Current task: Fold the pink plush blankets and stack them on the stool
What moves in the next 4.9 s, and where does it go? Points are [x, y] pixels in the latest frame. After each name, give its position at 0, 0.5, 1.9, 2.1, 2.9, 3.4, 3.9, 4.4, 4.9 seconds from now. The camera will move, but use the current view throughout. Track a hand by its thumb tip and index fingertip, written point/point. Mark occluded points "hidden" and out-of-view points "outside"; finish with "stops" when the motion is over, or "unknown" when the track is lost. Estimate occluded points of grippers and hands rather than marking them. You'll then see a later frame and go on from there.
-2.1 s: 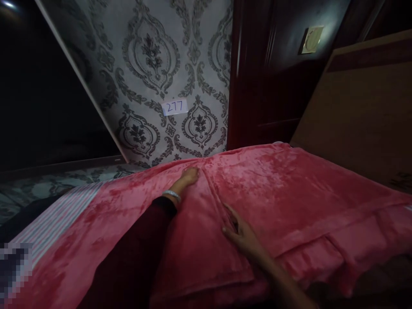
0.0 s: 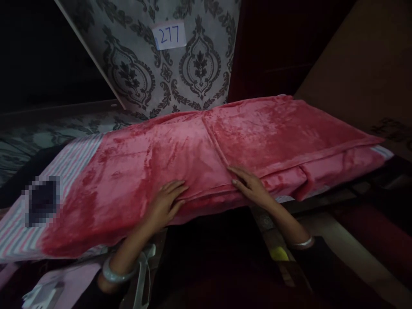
left hand: [184, 200]/[190, 187] [218, 185]/[221, 177] [203, 169]/[206, 170] [200, 174]/[203, 167] [181, 190]/[181, 182] [172, 195]/[181, 191] [180, 192]/[190, 180] [184, 194]/[193, 179] [204, 190]/[207, 173]
right hand: [231, 179]/[225, 168] [238, 182]/[234, 167] [232, 178]/[219, 170] [232, 173]/[224, 172] [232, 167]/[228, 166] [236, 179]/[226, 179] [225, 172]/[227, 174] [233, 166]/[229, 165] [216, 179]/[213, 166]

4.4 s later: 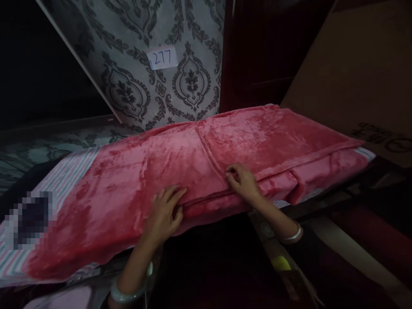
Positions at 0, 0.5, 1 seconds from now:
left hand: [179, 203]/[187, 188] [199, 199]/[201, 182] [204, 141]/[198, 137]
right hand: [226, 174]/[223, 173] [212, 187]/[207, 174] [212, 189]/[206, 174]

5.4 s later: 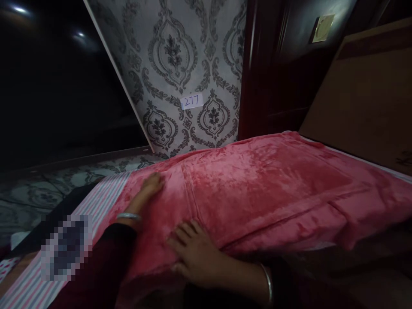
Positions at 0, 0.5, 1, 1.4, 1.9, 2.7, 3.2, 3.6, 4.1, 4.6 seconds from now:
pink plush blanket: [232, 193] [225, 185] [227, 179] [236, 173] [238, 172] [235, 172] [233, 171] [234, 176] [238, 181] [233, 183]
left hand: [163, 180]/[159, 173] [193, 175]/[189, 169] [204, 175]/[200, 168] [249, 194]/[254, 184] [258, 202]/[266, 190] [260, 203]/[268, 190] [259, 203]/[268, 190] [262, 205]/[269, 191] [233, 173]/[231, 164] [218, 167]/[215, 160]
right hand: [168, 273]/[164, 241] [187, 259]/[183, 233] [312, 183]/[306, 173] [387, 188]/[398, 184] outside/[411, 187] [352, 167]/[348, 168] [350, 167]/[348, 169] [317, 173]/[316, 164] [287, 159]/[286, 151] [272, 148]/[272, 142]

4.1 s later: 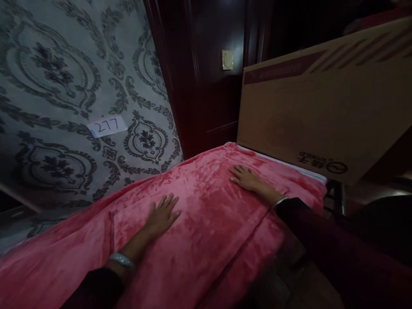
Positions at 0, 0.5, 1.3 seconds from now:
left hand: [177, 211]/[177, 198] [161, 205]/[159, 195] [159, 205]/[154, 196]
right hand: [230, 179]/[229, 170] [218, 167]/[218, 160] [184, 193]/[178, 185]

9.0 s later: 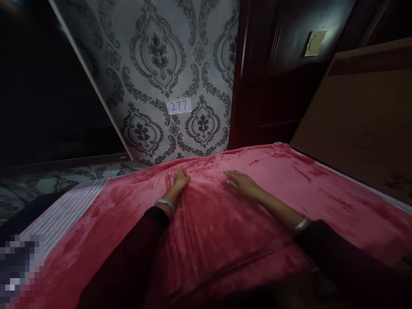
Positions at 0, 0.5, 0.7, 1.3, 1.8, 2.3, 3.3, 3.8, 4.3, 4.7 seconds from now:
pink plush blanket: [196, 219] [196, 213] [196, 216] [193, 212] [191, 215] [192, 225] [189, 223] [187, 223] stops
right hand: [225, 182]/[222, 173] [216, 173]/[217, 167] [218, 171]/[219, 166] [237, 204]/[233, 190] [237, 209]/[233, 194] [261, 247]/[249, 229] [246, 244]/[235, 226] [214, 217]/[208, 201] [187, 219]/[186, 202] [187, 219]/[185, 202]

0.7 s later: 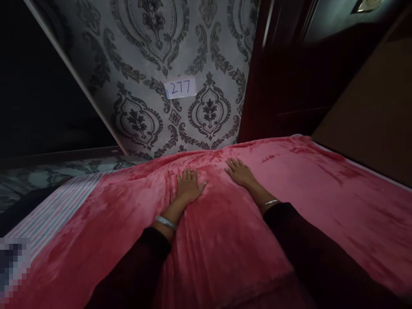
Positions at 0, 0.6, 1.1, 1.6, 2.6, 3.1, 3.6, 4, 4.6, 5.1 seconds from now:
pink plush blanket: [200, 219] [197, 217] [194, 222] [196, 239] [192, 233] [190, 236] [188, 237] [187, 233] [183, 238] [179, 246]
left hand: [206, 181]/[195, 171] [234, 237]/[231, 204] [234, 274]/[233, 237] [216, 290]/[226, 278] [240, 307]/[242, 272] outside/[242, 303] [178, 296]/[171, 260] outside/[179, 266] [176, 307]/[183, 278] outside/[186, 295]
right hand: [225, 168]/[226, 161] [250, 210]/[244, 191] [250, 216]/[245, 197] [285, 273]/[266, 245] [263, 262]/[248, 238] [223, 230]/[215, 207] [190, 226]/[188, 205] [190, 226]/[187, 205] [166, 220]/[173, 219] [156, 221]/[158, 201]

